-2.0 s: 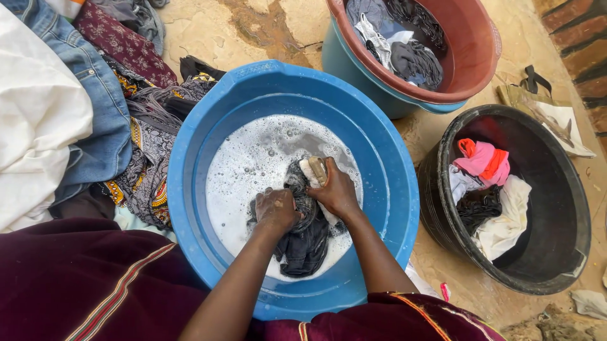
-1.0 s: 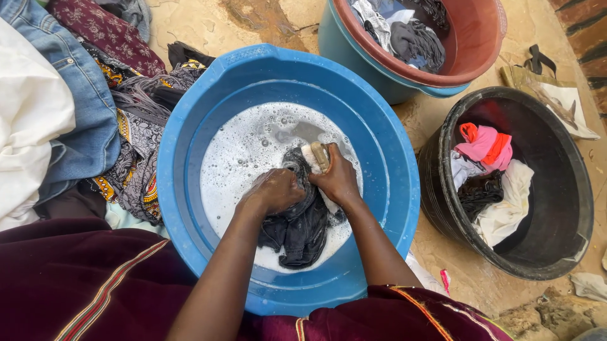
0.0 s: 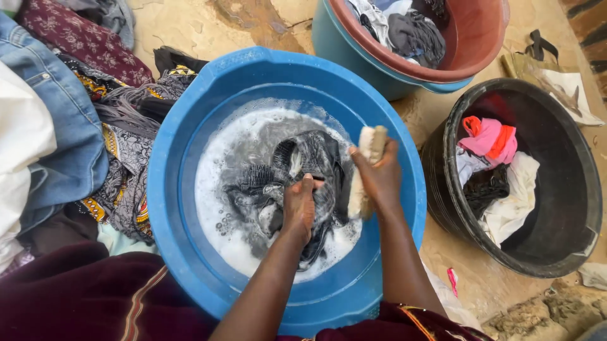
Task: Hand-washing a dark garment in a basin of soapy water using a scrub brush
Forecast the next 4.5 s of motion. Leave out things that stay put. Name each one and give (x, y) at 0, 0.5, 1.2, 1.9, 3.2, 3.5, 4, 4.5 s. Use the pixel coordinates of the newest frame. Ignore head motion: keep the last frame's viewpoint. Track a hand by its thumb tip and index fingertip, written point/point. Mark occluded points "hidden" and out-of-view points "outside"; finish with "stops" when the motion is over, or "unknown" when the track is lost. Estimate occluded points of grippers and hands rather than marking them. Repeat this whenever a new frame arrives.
dark grey shorts: (289, 185) (283, 186) (290, 177) (304, 170) (296, 161) (305, 182) (296, 176) (290, 162)
scrub brush with white bristles: (366, 170) (339, 173) (310, 210) (289, 196) (297, 185) (352, 136) (349, 214) (292, 176)
left hand: (311, 180)/(319, 188) (305, 178)/(302, 169) (279, 152)/(318, 159) (294, 152)/(311, 149) (303, 159)/(321, 180) (300, 159)/(321, 157) (275, 150)/(288, 147) (285, 206)/(285, 151)
right hand: (349, 149)/(377, 144) (322, 150)/(345, 132) (296, 208)/(310, 169) (284, 204)/(276, 168) (294, 191)/(291, 155) (340, 128)/(356, 92) (335, 182)/(345, 155) (286, 179)/(281, 160)

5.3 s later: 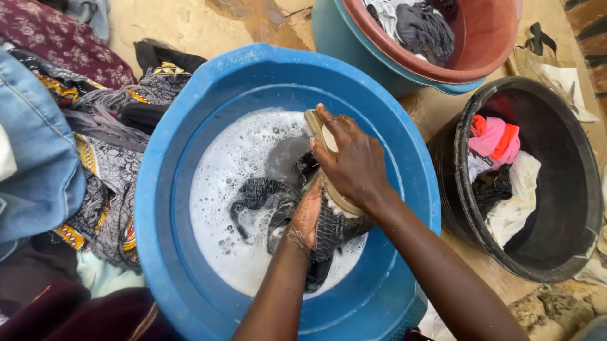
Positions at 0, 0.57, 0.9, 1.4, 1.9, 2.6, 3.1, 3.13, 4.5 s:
dark grey shorts: (302, 210) (308, 215) (313, 218) (322, 235) (339, 217) (331, 197) (303, 178) (300, 176) (322, 192)
scrub brush with white bristles: (330, 163) (355, 162) (385, 204) (364, 216) (410, 206) (396, 232) (350, 218) (347, 218) (387, 172)
left hand: (315, 174)/(329, 169) (342, 184)/(366, 186) (403, 252)/(386, 231) (319, 195)/(325, 185) (325, 172)/(326, 168) (318, 159)/(316, 166) (284, 162)/(302, 148) (280, 163)/(300, 148) (276, 146)/(299, 151)
right hand: (317, 147)/(317, 105) (341, 145)/(345, 107) (365, 196)/(369, 165) (347, 220)/(358, 189) (385, 223)/(418, 182) (373, 234)/(401, 191) (336, 223)/(381, 167) (334, 223)/(376, 167) (367, 156)/(382, 128)

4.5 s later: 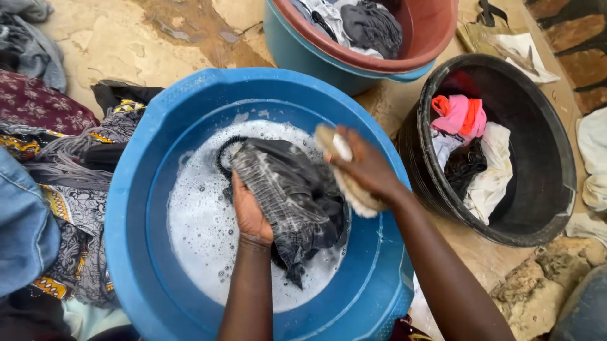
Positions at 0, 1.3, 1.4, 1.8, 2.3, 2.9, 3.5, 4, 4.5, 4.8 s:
dark grey shorts: (289, 201) (264, 192) (262, 190) (271, 192) (277, 190) (283, 186) (282, 189) (273, 199) (274, 200) (265, 188)
scrub brush with white bristles: (347, 170) (333, 226) (333, 221) (343, 208) (344, 213) (345, 209) (331, 223) (309, 156) (310, 167) (299, 215)
left hand: (237, 166)/(259, 167) (309, 184)/(287, 181) (311, 182)/(286, 181) (303, 170)/(289, 180) (323, 183)/(301, 184) (304, 176)/(289, 173) (279, 177)/(286, 179) (296, 163)/(309, 172) (296, 163)/(304, 171) (277, 172)/(288, 172)
right hand: (322, 159)/(336, 129) (326, 222)/(332, 179) (326, 217)/(333, 179) (339, 196)/(339, 167) (334, 203)/(344, 174) (339, 193)/(343, 170) (320, 211)/(333, 179) (293, 143)/(302, 108) (296, 150)/(301, 113) (292, 206)/(293, 167)

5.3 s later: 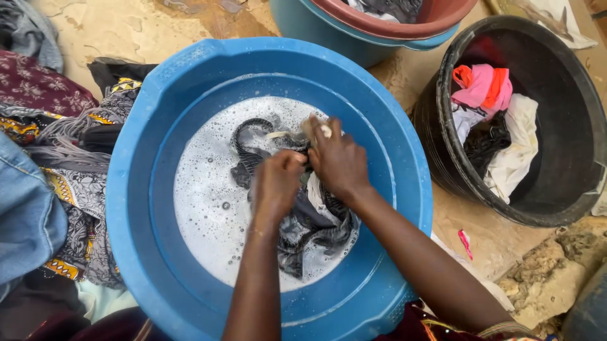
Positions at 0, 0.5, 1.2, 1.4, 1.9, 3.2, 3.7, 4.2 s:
dark grey shorts: (299, 204) (288, 199) (287, 190) (272, 176) (298, 157) (326, 163) (292, 192) (278, 177)
scrub brush with white bristles: (321, 140) (328, 144) (337, 159) (322, 211) (306, 201) (299, 165) (328, 141) (328, 208)
left hand: (295, 162)/(298, 161) (267, 169)/(256, 177) (229, 134)/(251, 140) (231, 133)/(251, 141) (257, 147)/(268, 158) (270, 143)/(290, 152) (268, 148)/(240, 144) (249, 155)/(245, 146)
right hand: (312, 147)/(312, 115) (319, 153)/(317, 124) (323, 152)/(330, 120) (303, 186)/(303, 147) (283, 184)/(271, 144) (282, 150)/(275, 103) (328, 155)/(330, 121) (309, 188)/(315, 145)

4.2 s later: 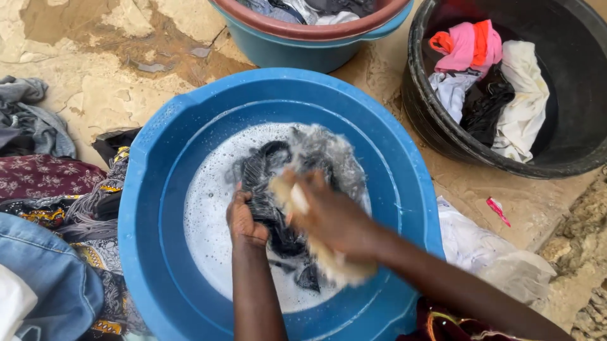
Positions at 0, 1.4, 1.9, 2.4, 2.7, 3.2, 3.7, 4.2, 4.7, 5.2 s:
dark grey shorts: (280, 204) (301, 212) (295, 213) (284, 215) (270, 215) (281, 189) (282, 194) (272, 207) (277, 211) (277, 211)
scrub brush with white bristles: (315, 225) (333, 193) (329, 209) (318, 204) (318, 203) (281, 241) (279, 261) (327, 182) (311, 222) (318, 201)
left hand: (246, 193)/(242, 186) (292, 177)/(300, 170) (274, 186)/(236, 186) (248, 177)/(260, 192) (214, 168)/(229, 165) (234, 188)/(246, 188) (220, 179)/(236, 187) (218, 181)/(201, 176) (219, 181)/(218, 175) (243, 177)/(246, 171)
right hand: (289, 214)/(288, 171) (313, 187)/(313, 139) (313, 208)/(309, 174) (309, 211)/(297, 174) (303, 209)/(292, 167) (269, 239)/(261, 216) (260, 260)/(246, 231) (323, 190)/(331, 143) (290, 228)/(292, 200) (306, 197)/(302, 185)

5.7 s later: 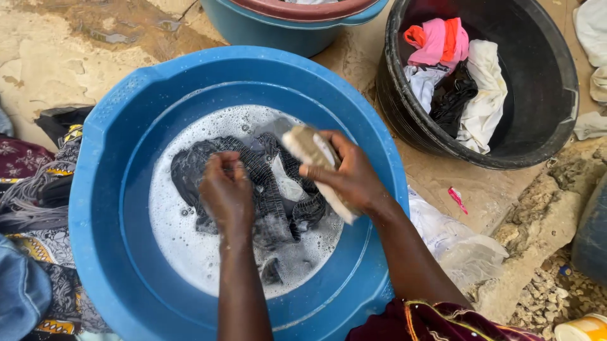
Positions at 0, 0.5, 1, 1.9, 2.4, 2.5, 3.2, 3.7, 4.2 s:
dark grey shorts: (261, 194) (252, 191) (256, 185) (257, 166) (243, 157) (244, 160) (251, 160) (249, 165) (260, 175)
scrub brush with white bristles: (321, 170) (296, 196) (349, 169) (342, 171) (333, 196) (327, 200) (336, 199) (328, 199) (327, 203)
left hand: (239, 168)/(241, 161) (230, 175)/(229, 173) (280, 219)/(263, 223) (275, 179)/(277, 214) (255, 156)/(278, 152) (271, 164)/(281, 161) (291, 185)/(288, 212) (296, 180)/(282, 190) (254, 174)/(259, 173)
right hand: (303, 170)/(312, 142) (304, 214)/(300, 179) (342, 152)/(343, 149) (351, 141)/(342, 144) (317, 175)/(324, 161) (307, 186)/(320, 159) (311, 185)/(322, 162) (304, 196)/(316, 150) (303, 194)/(313, 165)

